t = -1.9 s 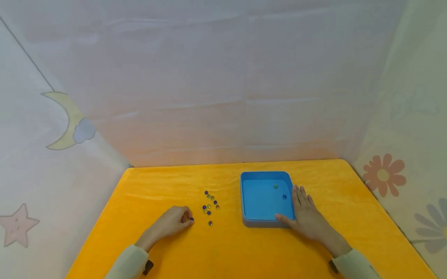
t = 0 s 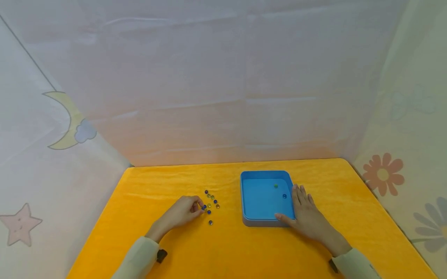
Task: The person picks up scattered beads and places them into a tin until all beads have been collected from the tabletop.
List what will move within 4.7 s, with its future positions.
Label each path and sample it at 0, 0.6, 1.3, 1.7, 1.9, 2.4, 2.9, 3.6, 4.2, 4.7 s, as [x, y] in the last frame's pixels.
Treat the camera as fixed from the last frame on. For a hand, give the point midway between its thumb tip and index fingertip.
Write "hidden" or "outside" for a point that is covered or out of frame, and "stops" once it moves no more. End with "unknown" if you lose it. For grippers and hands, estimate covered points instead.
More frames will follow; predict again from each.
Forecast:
dark blue glass bead: [203, 208] [212, 200] [226, 192] [231, 189] [235, 188] [245, 187] [255, 184] [266, 178] [274, 175] [278, 174]
left hand: [208, 211] [217, 204] [232, 197] [237, 193] [240, 192] [250, 190] [261, 188] [272, 181] [281, 179] [285, 178]

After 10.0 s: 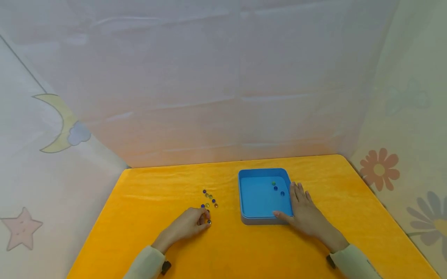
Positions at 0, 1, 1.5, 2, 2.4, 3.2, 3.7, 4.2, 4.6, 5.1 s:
clear blue glass bead: [209, 222] [209, 222] [208, 221] [212, 217] [218, 211] [227, 201] [230, 197] [236, 191] [240, 187] [248, 185]
left hand: [215, 225] [214, 226] [214, 226] [217, 220] [223, 214] [231, 205] [235, 201] [241, 196] [245, 191] [253, 188]

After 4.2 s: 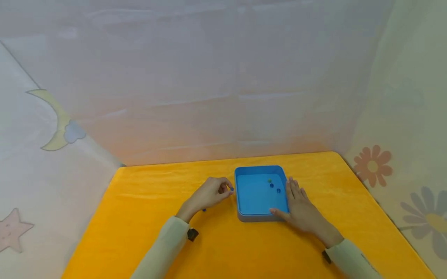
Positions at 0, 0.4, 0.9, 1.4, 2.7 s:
clear blue glass bead: [232, 189] [236, 185] [244, 183] [254, 177] [272, 169]
left hand: [237, 194] [242, 189] [249, 186] [259, 181] [279, 172]

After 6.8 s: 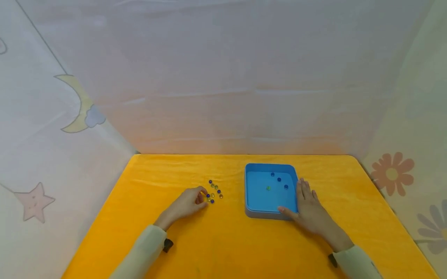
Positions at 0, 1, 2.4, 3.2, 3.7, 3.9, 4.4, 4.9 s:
dark blue glass bead: [208, 195] [208, 195] [208, 196] [207, 194] [209, 193] [212, 188] [222, 181] [234, 174]
left hand: [212, 201] [213, 200] [213, 199] [213, 198] [215, 196] [217, 192] [227, 185] [239, 178]

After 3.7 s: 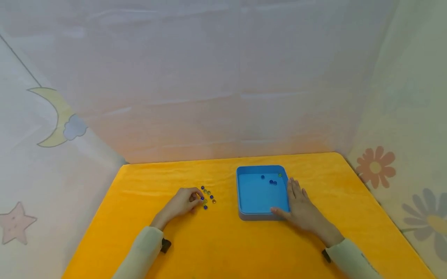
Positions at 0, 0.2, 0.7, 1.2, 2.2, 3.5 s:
dark blue glass bead: [202, 198] [204, 193] [214, 185] [225, 178] [247, 170] [269, 167]
left hand: [208, 201] [209, 197] [219, 189] [231, 181] [254, 174] [276, 170]

